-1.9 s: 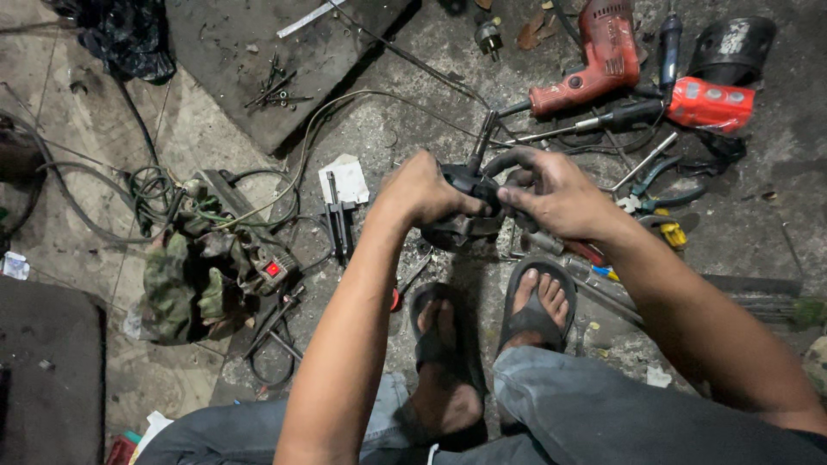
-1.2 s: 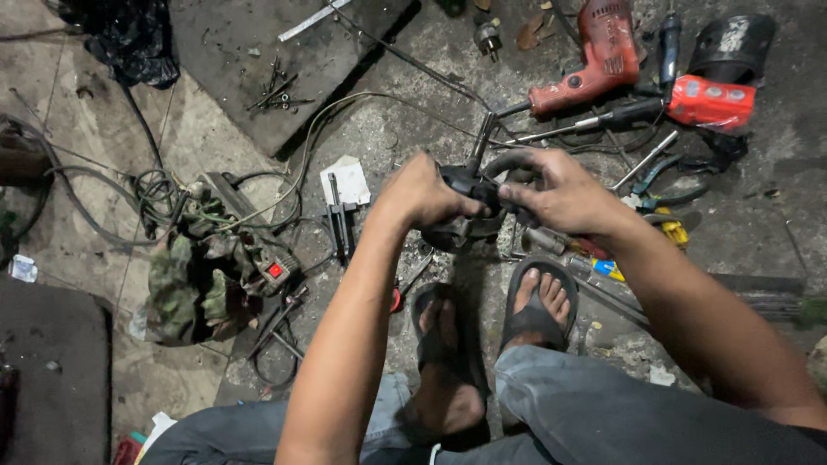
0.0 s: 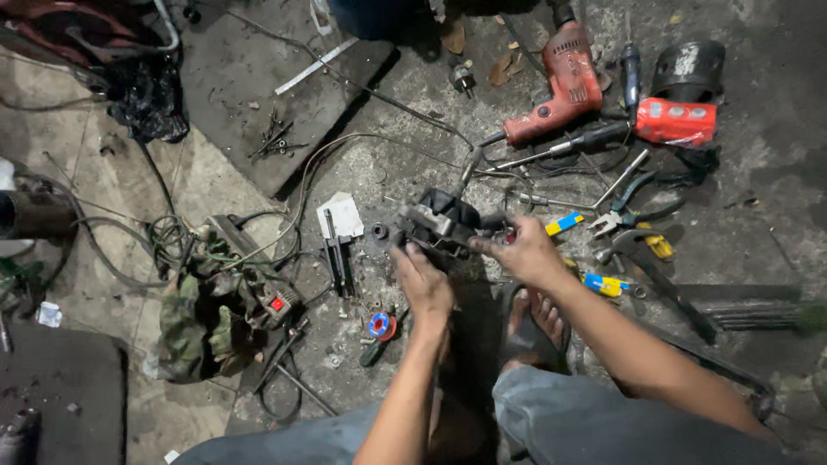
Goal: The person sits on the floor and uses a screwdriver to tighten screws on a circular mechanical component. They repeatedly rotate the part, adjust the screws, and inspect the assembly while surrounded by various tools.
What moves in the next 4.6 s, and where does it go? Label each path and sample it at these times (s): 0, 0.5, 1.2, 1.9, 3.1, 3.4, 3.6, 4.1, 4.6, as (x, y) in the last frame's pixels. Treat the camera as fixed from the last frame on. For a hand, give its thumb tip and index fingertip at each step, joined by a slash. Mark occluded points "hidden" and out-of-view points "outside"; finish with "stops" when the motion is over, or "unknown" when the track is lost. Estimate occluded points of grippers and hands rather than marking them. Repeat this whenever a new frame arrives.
round metal motor housing with black fan and shaft: (442, 225) (426, 233) (455, 221) stops
red-handled tool with dark metal head: (509, 234) (480, 259) (537, 236) (590, 214) (534, 196) (537, 196) (543, 199) (530, 202) (563, 197)
left hand: (412, 244)/(396, 235) (391, 249)/(394, 240) (421, 224)/(386, 221) (404, 215)/(411, 225) (410, 209)/(406, 211) stops
right hand: (472, 246)/(481, 230) (441, 278)/(458, 240) (453, 252)/(471, 217) (557, 186)/(542, 169) (498, 194)/(489, 186) (503, 191)/(492, 177) (508, 194)/(495, 181) (495, 195)/(489, 191) (524, 172)/(511, 166)

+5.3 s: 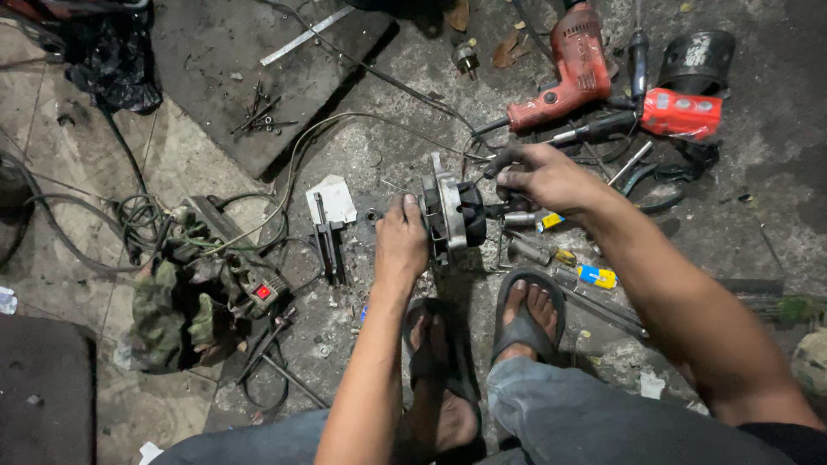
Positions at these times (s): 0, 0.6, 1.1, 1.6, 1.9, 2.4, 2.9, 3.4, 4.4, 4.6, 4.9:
round metal motor housing with black fan and shaft: (454, 214) (457, 214) (454, 214) (455, 215) (455, 214) (453, 215) (453, 215) (453, 216) (431, 225) (433, 238) (428, 237)
red-handled tool with dark metal head: (532, 200) (555, 209) (532, 216) (533, 217) (581, 190) (529, 217) (530, 221) (548, 218) (525, 209) (528, 206) (512, 214)
left hand: (410, 195)/(402, 193) (412, 195)/(408, 195) (410, 197)/(403, 195) (410, 197)/(403, 194) (409, 197)/(401, 195) (408, 198)/(403, 195) (409, 197)/(401, 193) (410, 199)/(410, 203) (387, 212)/(392, 235) (382, 222)/(394, 232) (391, 229)/(410, 236)
right hand: (502, 182)/(497, 176) (522, 160)/(513, 153) (498, 180)/(491, 176) (498, 181)/(492, 178) (547, 141)/(532, 131) (496, 186)/(491, 179) (495, 179)/(492, 177) (506, 181)/(496, 169) (506, 186)/(489, 164) (506, 184)/(490, 160) (487, 206)/(468, 183)

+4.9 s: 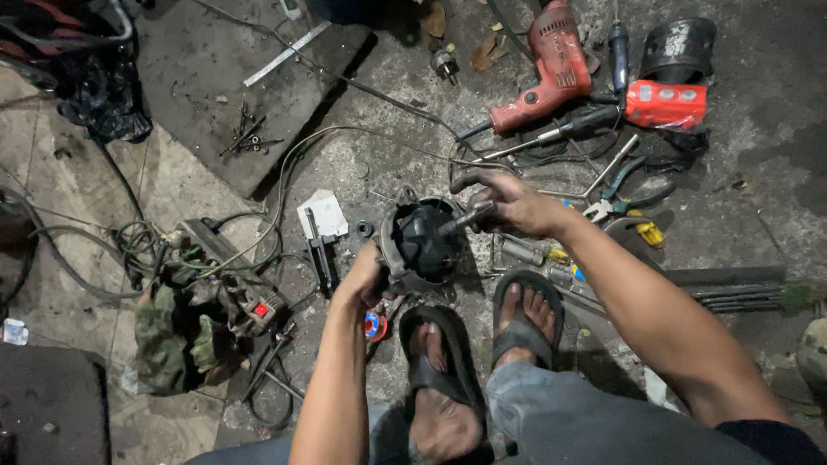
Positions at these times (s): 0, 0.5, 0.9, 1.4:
red-handled tool with dark metal head: (501, 216) (496, 211) (496, 208) (524, 199)
left hand: (386, 237)/(406, 243) (396, 240)/(409, 249) (397, 235)/(409, 249) (402, 234)/(412, 248)
right hand: (475, 210)/(456, 188) (462, 207)/(451, 189) (461, 206)/(453, 193) (498, 186)/(484, 156)

